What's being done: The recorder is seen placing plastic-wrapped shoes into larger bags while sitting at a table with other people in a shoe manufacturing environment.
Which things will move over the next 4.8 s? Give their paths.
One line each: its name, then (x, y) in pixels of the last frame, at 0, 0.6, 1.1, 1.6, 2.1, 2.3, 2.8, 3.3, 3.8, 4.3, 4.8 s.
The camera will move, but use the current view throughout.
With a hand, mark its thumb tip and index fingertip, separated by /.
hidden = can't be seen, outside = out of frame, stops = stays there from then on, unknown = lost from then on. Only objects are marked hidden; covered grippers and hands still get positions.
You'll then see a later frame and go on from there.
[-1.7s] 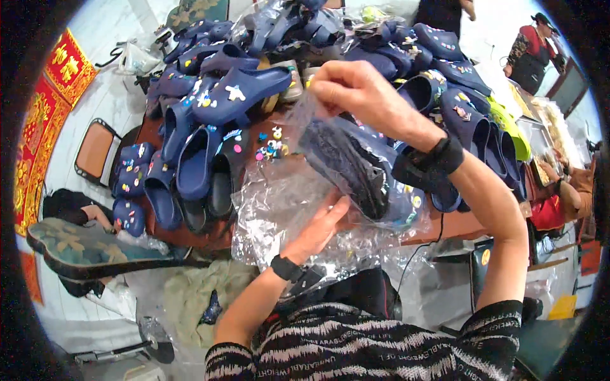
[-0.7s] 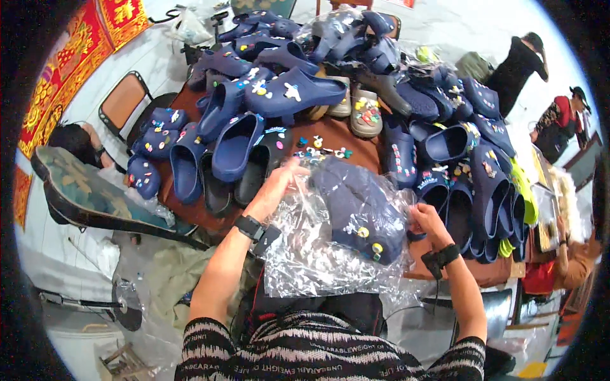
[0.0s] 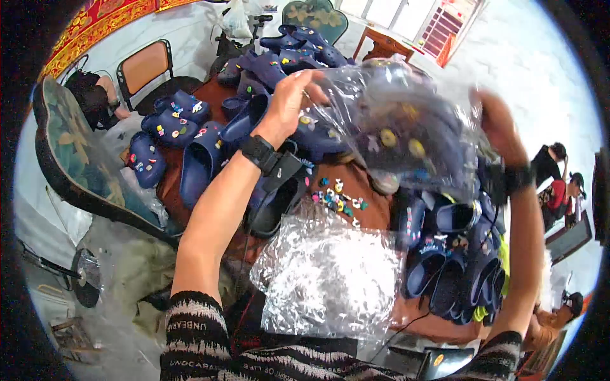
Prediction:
pair of navy clogs with charms: (410, 131) (304, 53) (284, 56) (268, 81) (254, 108) stops
clear plastic shoe bag: (396, 124) (344, 54) (382, 49) (408, 92) (419, 139) (418, 166) (422, 165) (415, 175) (423, 194) (395, 175) (447, 199)
left hand: (313, 73)/(326, 78) (268, 67)/(260, 65) (316, 67)/(299, 36) (282, 85)/(277, 72) (357, 78)/(346, 54) (443, 124)/(436, 100) (442, 87)/(442, 89) (392, 67)/(381, 67) (493, 122)/(481, 117) (434, 58)/(422, 56) (409, 116)/(402, 111)
right hand: (472, 102)/(469, 101) (422, 12)/(424, 7) (464, 27)/(462, 17) (480, 65)/(474, 69) (476, 113)/(470, 119) (458, 130)/(453, 136) (482, 222)/(479, 176) (526, 164)/(514, 172) (491, 176)/(480, 156) (452, 226)/(448, 219) (526, 159)/(508, 151)

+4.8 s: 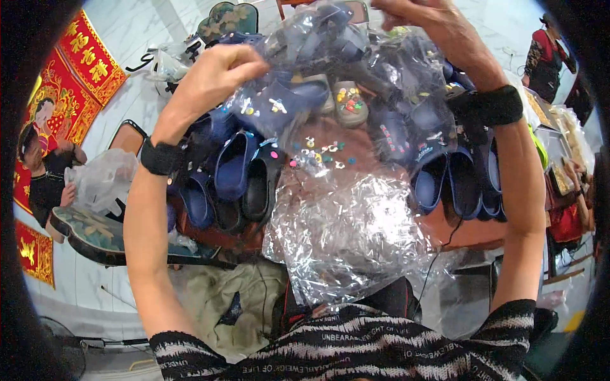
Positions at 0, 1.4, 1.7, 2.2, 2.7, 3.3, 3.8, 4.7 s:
clear plastic shoe bag: (353, 95) (416, 147) (380, 230) (339, 232) (327, 222) (328, 222) (354, 218) (354, 218)
stack of clear plastic bags: (348, 233) (348, 233) (348, 233) (339, 231) (331, 226) (329, 225) (351, 218) (351, 218)
left hand: (258, 63)/(259, 61) (353, 269)/(360, 263) (292, 275)/(286, 268) (295, 239)/(292, 239) (276, 228)/(279, 223) (274, 235)/(263, 225) (308, 242)/(315, 211) (303, 189)/(299, 181)
right hand: outside/(359, 9) (417, 36)/(411, 37) (353, 147)/(363, 151) (312, 187)/(306, 176) (281, 188)/(277, 178) (313, 215)/(306, 194) (317, 203)/(320, 196) (425, 277)/(427, 272)

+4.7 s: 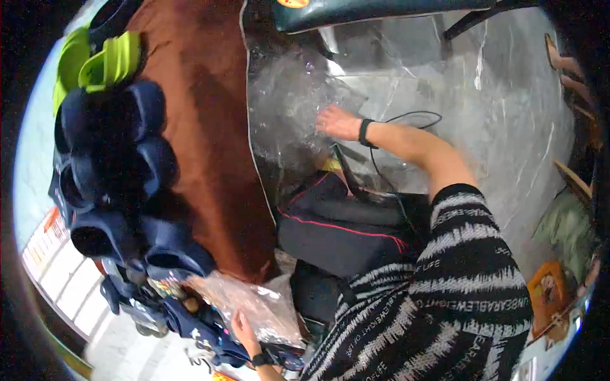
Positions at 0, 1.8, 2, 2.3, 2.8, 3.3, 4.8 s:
crumpled clear plastic bags: (295, 103) (282, 151) (277, 131) (278, 131) (270, 130) (269, 120) (310, 90)
left hand: (242, 315)/(239, 311) (249, 219)/(238, 221) (246, 344)/(231, 336) (218, 301)/(200, 291) (225, 327)/(222, 312) (222, 321)/(223, 304) (215, 223)/(216, 207)
right hand: (326, 125)/(319, 122) (281, 133)/(278, 117) (249, 120)/(241, 102) (245, 91)/(240, 82) (276, 95)/(277, 89) (273, 104)/(270, 94) (312, 126)/(305, 118)

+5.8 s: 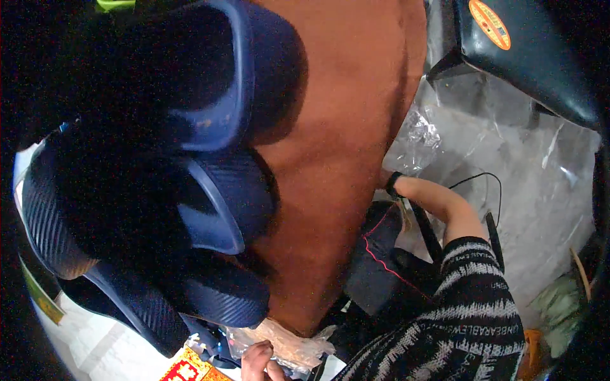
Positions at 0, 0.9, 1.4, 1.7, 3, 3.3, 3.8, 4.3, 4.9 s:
clear plastic shoe bag: hidden (254, 341) (268, 322) (264, 321) (173, 311) (448, 300) (399, 188) (384, 165) (389, 148)
stack of clear plastic bags: (286, 345) (286, 345) (271, 318) (266, 315) (171, 307) (458, 282) (401, 182) (384, 164) (389, 147)
crumpled clear plastic bags: (416, 138) (324, 223) stops
left hand: (268, 361)/(267, 348) (260, 380)/(258, 376) (292, 367)/(291, 361) (302, 352)/(311, 331) outside (309, 374)/(309, 368) (316, 357)/(317, 351) (335, 336)/(337, 328) (338, 334)/(342, 326)
right hand: (357, 189)/(348, 165) (369, 176)/(360, 165) (322, 346)/(315, 340) (303, 363)/(268, 361) outside outside (430, 184)/(401, 167) (370, 120)/(364, 114) (384, 174)/(369, 167)

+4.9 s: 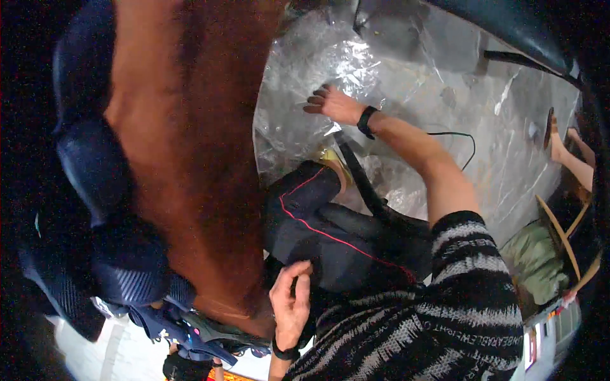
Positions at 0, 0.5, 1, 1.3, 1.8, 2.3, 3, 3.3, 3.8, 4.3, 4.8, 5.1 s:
clear plastic shoe bag: (324, 81) (317, 85) (297, 95) (304, 87) (304, 87) (304, 87) (304, 87) hidden hidden hidden hidden hidden
stack of clear plastic bags: (324, 81) (317, 85) (296, 96) (302, 87) (302, 87) (302, 87) (302, 87) (302, 87) (330, 85) (325, 113) (323, 114) (327, 103)
loose clear plastic bag: (400, 189) (400, 189) (400, 189) (400, 189) (399, 198) (453, 117) (435, 66) (356, 66) (316, 92) (316, 119) (317, 119) (322, 107)
left hand: (304, 274)/(306, 265) (224, 343)/(216, 329) (229, 358)/(219, 350) (211, 353)/(202, 349) (218, 341)/(210, 337) (206, 318)/(197, 311) (214, 316)/(207, 308) (215, 311)/(210, 306) (234, 303)/(228, 301) (237, 327)/(235, 326) (243, 307)/(237, 305) (249, 289)/(247, 287)
right hand: (323, 111)/(307, 107) (317, 117)/(303, 105) (274, 152)/(265, 142) (350, 139)/(355, 138) (411, 173)/(412, 168) (492, 135)/(484, 131) (444, 132)/(441, 117) (315, 95)/(317, 78) (263, 117)/(259, 104) (251, 129)/(251, 108) (273, 143)/(274, 126) (278, 139)/(279, 125)

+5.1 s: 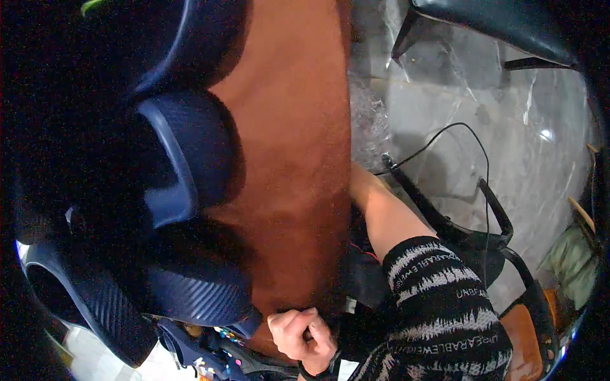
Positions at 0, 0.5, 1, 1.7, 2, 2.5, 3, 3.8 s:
left hand: (315, 316)/(313, 314) (314, 297)/(314, 292) (307, 267)/(307, 262) (303, 265)/(303, 261) (303, 262)/(302, 258) (297, 264)/(295, 258) (297, 264)/(296, 256) (284, 270)/(285, 264)
right hand: (323, 167)/(323, 153) (350, 165)/(349, 157) (416, 204)/(418, 201) (407, 203)/(412, 196) (405, 198)/(412, 192) (403, 199)/(409, 194) (405, 197)/(412, 192) (399, 198)/(404, 191)

